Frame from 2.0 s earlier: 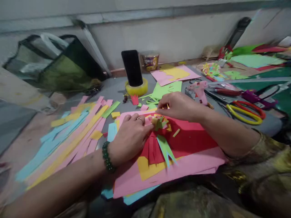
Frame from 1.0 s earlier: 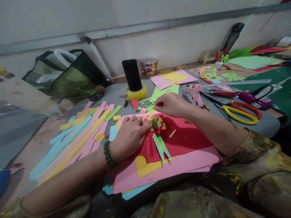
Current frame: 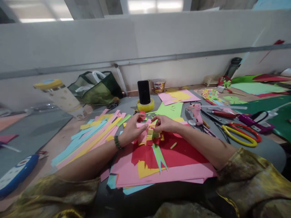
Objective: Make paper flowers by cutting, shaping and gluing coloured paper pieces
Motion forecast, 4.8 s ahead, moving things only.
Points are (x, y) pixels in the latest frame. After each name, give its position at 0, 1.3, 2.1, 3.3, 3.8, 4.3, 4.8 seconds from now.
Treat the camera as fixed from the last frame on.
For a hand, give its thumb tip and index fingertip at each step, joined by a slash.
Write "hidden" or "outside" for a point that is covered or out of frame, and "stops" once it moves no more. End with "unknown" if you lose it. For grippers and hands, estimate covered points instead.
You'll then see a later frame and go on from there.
multicoloured looped paper flower: (149, 133) (139, 112) (140, 110) (123, 104) (140, 109) (129, 106) (139, 110)
left hand: (147, 124)/(145, 118) (138, 116)/(139, 112) (141, 116)/(140, 112) (125, 107)/(121, 105) (141, 115)/(139, 112) (132, 109)/(129, 107) (143, 116)/(141, 112)
right hand: (154, 132)/(151, 124) (158, 104)/(167, 114) (151, 114)/(147, 118) (198, 73)/(197, 83) (155, 123)/(148, 109) (181, 82)/(182, 89) (156, 122)/(147, 113)

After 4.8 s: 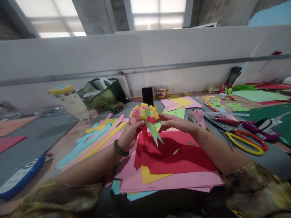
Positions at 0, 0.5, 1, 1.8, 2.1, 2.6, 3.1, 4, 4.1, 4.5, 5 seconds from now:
multicoloured looped paper flower: (144, 116) (155, 115) (151, 120) (152, 120) (168, 157) (162, 145) (94, 96) (160, 143) stops
left hand: (148, 122)/(146, 117) (148, 123)/(146, 118) (152, 125)/(150, 124) (144, 127)/(139, 127) (160, 160)/(164, 157) (155, 145)/(156, 140) (102, 102)/(98, 99) (155, 132)/(151, 123) (170, 135)/(169, 122) (201, 105)/(188, 120) (221, 131)/(208, 154)
right hand: (160, 128)/(152, 119) (159, 122)/(160, 114) (153, 126)/(156, 124) (159, 122)/(155, 109) (157, 136)/(144, 118) (158, 129)/(153, 129) (176, 94)/(177, 98) (176, 93)/(175, 97) (174, 95)/(172, 99) (201, 95)/(181, 120) (240, 136)/(234, 135)

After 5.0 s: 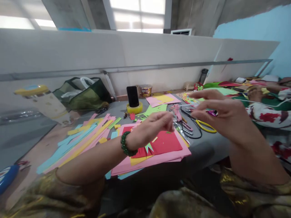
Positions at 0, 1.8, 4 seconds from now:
multicoloured looped paper flower: (147, 146) (143, 132) (142, 131)
left hand: (178, 114)/(171, 129) (133, 129)/(139, 130) (119, 113)/(119, 114)

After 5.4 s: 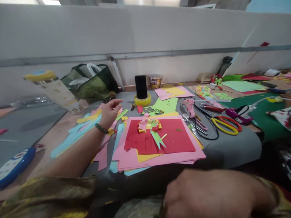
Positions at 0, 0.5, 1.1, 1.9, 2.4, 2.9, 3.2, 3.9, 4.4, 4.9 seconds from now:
pink hot glue gun: (190, 107) (190, 107) (190, 107) hidden hidden hidden (160, 118) stops
narrow green paper leaf piece: (157, 110) (154, 107) (149, 105) (139, 121) (141, 145) (147, 148) (146, 147) stops
left hand: (122, 105)/(123, 103) (129, 112)/(132, 112) (143, 109)/(141, 105) (143, 122)/(141, 125) (143, 145)/(142, 150) (146, 144)/(144, 152) (145, 143)/(144, 149) (144, 142)/(143, 146) stops

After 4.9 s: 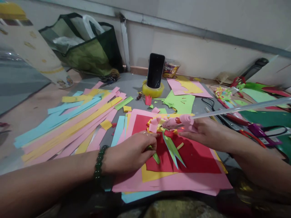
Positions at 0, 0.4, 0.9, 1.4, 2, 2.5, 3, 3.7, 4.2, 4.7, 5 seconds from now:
pink hot glue gun: (180, 123) (179, 124) (181, 125) (183, 126) (219, 107) (233, 105) (235, 107) (233, 107) (233, 107) (239, 106) (212, 105)
narrow green paper leaf piece: (156, 157) (154, 156) (155, 156) (155, 156) (158, 156) (159, 119) (157, 118) (158, 119) (157, 121) stops
left hand: (151, 151)/(150, 157) (151, 150)/(151, 157) (151, 150)/(150, 157) (153, 150)/(152, 157) (158, 150)/(155, 159) (163, 123)/(157, 126) (160, 123)/(156, 125) (159, 122)/(158, 118) (174, 157)/(157, 131) (176, 160)/(159, 134) (178, 177)/(162, 153)

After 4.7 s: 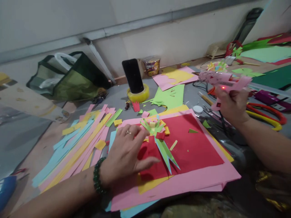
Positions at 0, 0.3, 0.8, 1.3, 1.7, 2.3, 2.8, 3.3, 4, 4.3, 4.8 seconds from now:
pink hot glue gun: (224, 83) (200, 90) (196, 87) (192, 91) stops
left hand: (161, 166)/(148, 139) (170, 183)/(157, 158) (169, 175)/(154, 161) (171, 178)/(156, 161) (171, 178)/(159, 159) (173, 177)/(159, 159) (173, 176)/(159, 159) (172, 177)/(158, 159) (173, 178)/(159, 160) (172, 178)/(160, 157) (170, 176)/(157, 159)
right hand: (210, 89)/(211, 99) (194, 95)/(204, 105) (191, 93)/(200, 100) (193, 108)/(196, 113) (158, 134)/(154, 140) (155, 137)/(156, 140) (157, 135)/(157, 140) (155, 139)/(159, 143) (156, 134)/(156, 141) (166, 116)/(162, 120) (172, 111)/(177, 119)

